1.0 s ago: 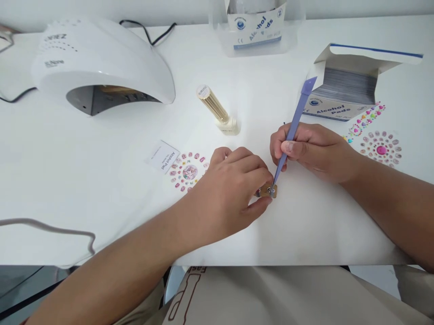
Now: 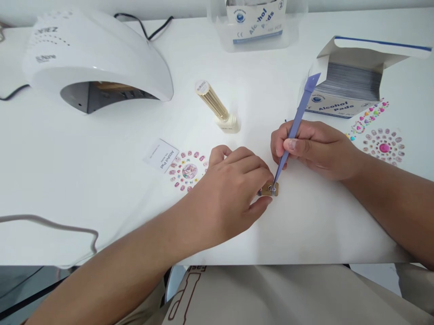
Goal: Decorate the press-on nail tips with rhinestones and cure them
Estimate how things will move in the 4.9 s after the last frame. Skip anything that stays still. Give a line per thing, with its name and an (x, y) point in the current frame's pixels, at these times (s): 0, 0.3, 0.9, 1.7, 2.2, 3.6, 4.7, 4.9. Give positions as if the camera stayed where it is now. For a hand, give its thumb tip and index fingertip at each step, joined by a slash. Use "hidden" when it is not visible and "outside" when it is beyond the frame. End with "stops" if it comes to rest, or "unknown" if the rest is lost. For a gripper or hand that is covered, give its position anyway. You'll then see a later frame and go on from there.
purple tweezers: (295, 127) (295, 127) (295, 129) (300, 129) (297, 132) (309, 196) (155, 221) (190, 207)
wooden holder strip with nail tips: (264, 190) (264, 190) (264, 190) (264, 190) (264, 190) hidden (251, 211) (253, 210)
left hand: (265, 193)/(265, 193) (267, 192)/(266, 192) (265, 193)/(264, 194) (265, 193)/(265, 193) (265, 194)/(264, 194) (280, 201)/(302, 207) (241, 202)/(259, 208) (247, 205)/(258, 217)
right hand: (277, 145)/(282, 157) (278, 145)/(283, 156) (278, 146)/(283, 158) (287, 145)/(283, 156) (285, 147)/(280, 158) unknown

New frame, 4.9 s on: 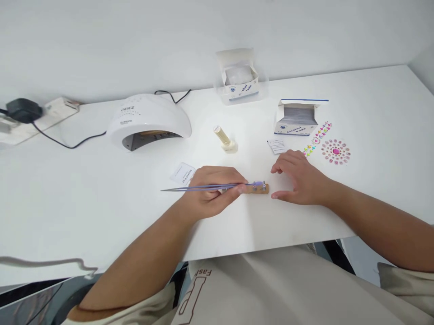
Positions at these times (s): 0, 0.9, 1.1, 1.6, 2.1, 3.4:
purple tweezers: (213, 187) (223, 190) (222, 192) (225, 194) (228, 195) (222, 190)
wooden holder strip with nail tips: (247, 188) (256, 179) (257, 179) (261, 178) (262, 179) (259, 180)
left hand: (243, 186)/(250, 191) (253, 185)/(252, 191) (253, 186)/(251, 192) (258, 187)/(254, 192) (261, 187)/(256, 192) (254, 185)/(252, 191)
right hand: (271, 194)/(275, 177) (261, 193)/(264, 190) stops

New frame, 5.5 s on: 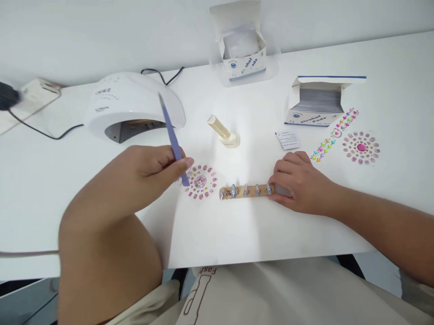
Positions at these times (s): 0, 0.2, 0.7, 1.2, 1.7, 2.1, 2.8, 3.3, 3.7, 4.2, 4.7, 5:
purple tweezers: hidden (196, 161) (208, 168) (196, 165) (199, 164) (181, 170) stops
gold polish cap with brush: (219, 127) (219, 127) (219, 127) (219, 127) (219, 127) (217, 123) (216, 116) (210, 115) (210, 122) (212, 110) (228, 92) (234, 130)
right hand: (270, 194)/(274, 188) (273, 189)/(276, 185) (277, 187)/(276, 182) (276, 189)/(275, 184) (274, 191)/(273, 184) (287, 162)/(280, 148) (218, 129)/(225, 123) (208, 121)/(222, 123) (212, 129)/(223, 130) (206, 114)/(219, 118) (224, 97)/(227, 105) (226, 135)/(226, 137)

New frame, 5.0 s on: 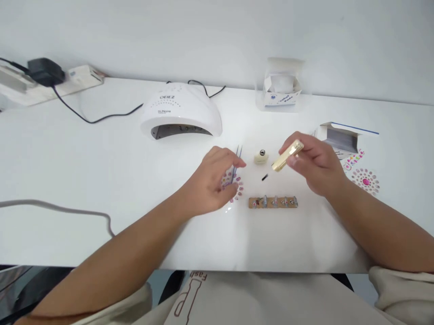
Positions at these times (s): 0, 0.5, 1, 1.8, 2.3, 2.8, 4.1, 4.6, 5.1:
gold polish cap with brush: (288, 155) (268, 187) (268, 182) (270, 179) (271, 183) (267, 182) (284, 181) (281, 127) (267, 143)
left hand: (237, 182)/(244, 171) (250, 212)/(250, 198) (248, 207)/(248, 206) (250, 207)/(250, 204) (249, 205)/(253, 207) (248, 204)/(253, 207) (265, 213)/(265, 190) (238, 204)/(244, 190) (234, 195)/(239, 183)
right hand: (283, 158)/(281, 160) (262, 192)/(267, 194) (260, 187)/(265, 189) (262, 184)/(266, 187) (261, 186)/(266, 188) (261, 186)/(264, 188) (281, 185)/(282, 186) (278, 131)/(278, 135) (266, 147)/(266, 148)

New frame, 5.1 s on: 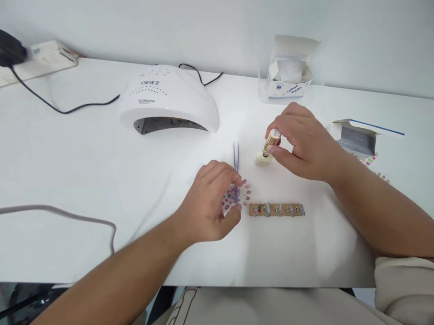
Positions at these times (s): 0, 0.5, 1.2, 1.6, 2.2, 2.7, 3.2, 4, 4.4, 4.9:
gold polish cap with brush: (272, 142) (270, 143) (288, 129) (285, 133) (287, 191) (286, 190) (283, 186) (282, 189) (285, 184) (294, 179)
left hand: (233, 203)/(239, 190) (232, 198)/(238, 186) (231, 194)/(238, 186) (230, 193)/(235, 185) (258, 219)/(262, 204) (261, 207)/(261, 214) stops
right hand: (272, 148)/(273, 149) (269, 148)/(272, 151) (281, 137)/(280, 138) (281, 138)/(280, 141) (284, 197)/(283, 198) (282, 195)/(284, 198) (281, 192)/(283, 194) (282, 194)/(284, 197) (285, 192)/(284, 194) (293, 185)/(290, 184)

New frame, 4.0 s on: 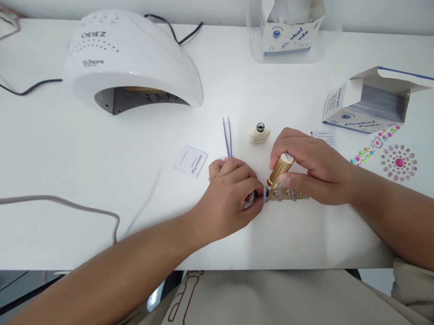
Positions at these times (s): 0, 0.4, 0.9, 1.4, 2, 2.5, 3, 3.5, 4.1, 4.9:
gold polish cap with brush: (280, 170) (284, 164) (295, 157) (309, 61) (266, 107) (256, 112) (271, 97) (288, 83) (307, 169) (300, 163)
left hand: (258, 192)/(259, 199) (258, 191)/(260, 198) (258, 192)/(259, 199) (222, 193)/(218, 184) (221, 183)/(214, 175) (225, 184)/(222, 175) (225, 184)/(222, 177) (222, 183)/(218, 177) (226, 181)/(221, 175) (226, 183)/(222, 176)
right hand: (279, 177)/(282, 180) (283, 174)/(283, 176) (294, 164)/(290, 164) (310, 75)/(303, 87) (266, 113)/(266, 117) (255, 118)/(261, 122) (260, 112)/(272, 115) (281, 92)/(285, 100) (309, 173)/(302, 173) (300, 167)/(299, 171)

